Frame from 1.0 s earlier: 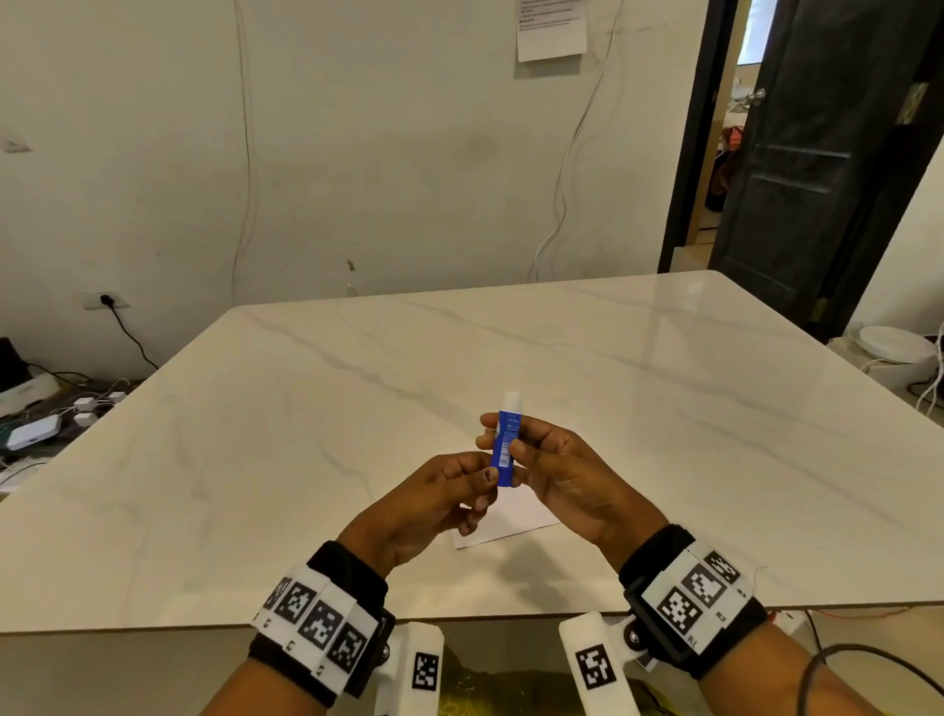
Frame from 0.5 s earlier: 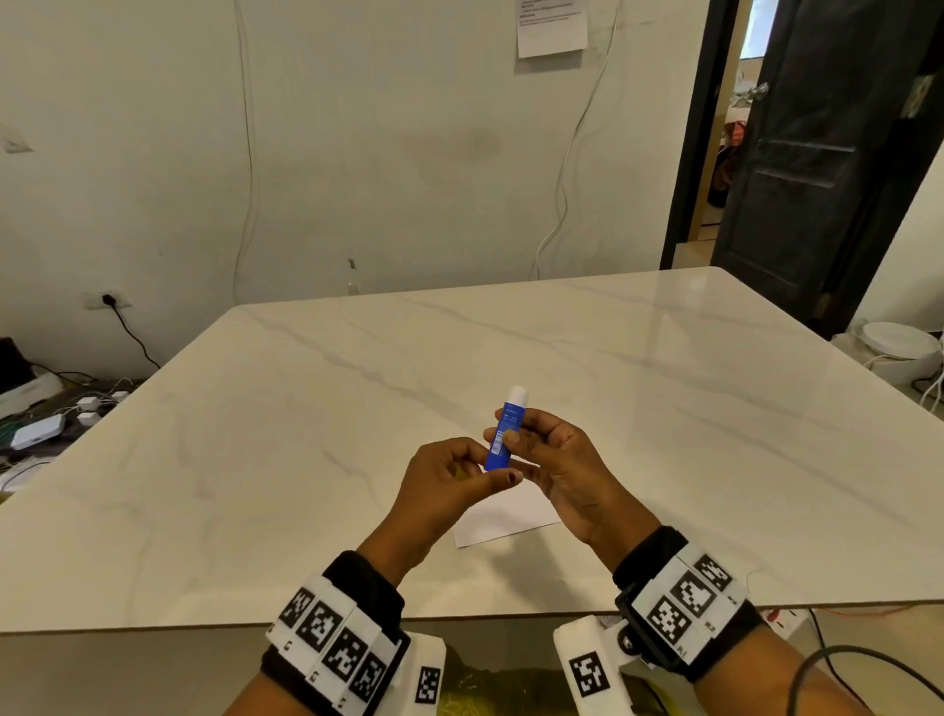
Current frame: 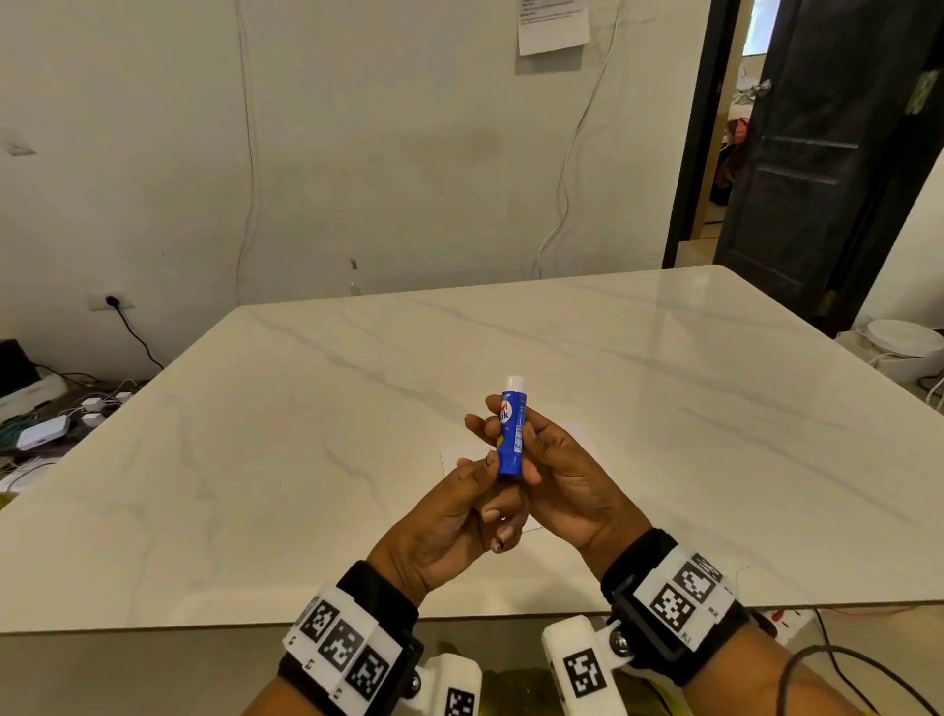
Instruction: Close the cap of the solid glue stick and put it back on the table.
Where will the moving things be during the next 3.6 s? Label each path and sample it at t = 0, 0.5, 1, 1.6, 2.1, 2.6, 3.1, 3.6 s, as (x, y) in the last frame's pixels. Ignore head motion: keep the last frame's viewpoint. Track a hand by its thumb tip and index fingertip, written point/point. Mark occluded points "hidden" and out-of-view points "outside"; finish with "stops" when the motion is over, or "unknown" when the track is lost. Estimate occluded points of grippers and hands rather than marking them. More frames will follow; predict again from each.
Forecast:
blue glue stick: (510, 430) (511, 425) (520, 434) (517, 442) (521, 436) (572, 466) (589, 449) (703, 425)
yellow glue stick cap: hidden hidden (445, 449) (468, 436) (490, 428) (536, 428) (558, 410) (722, 414)
left hand: (501, 444)/(542, 473) (495, 440)/(511, 471) (457, 448)/(457, 439) (483, 441)/(475, 441) (508, 430)/(503, 438) (555, 424)/(546, 440) (533, 378)/(554, 380) (484, 361)/(474, 371)
right hand: (522, 427)/(486, 403) (510, 420)/(497, 400) (514, 426)/(515, 403) (501, 444)/(494, 431) (521, 438)/(510, 446) (565, 439)/(537, 439) (589, 436)/(558, 439) (696, 436)/(698, 421)

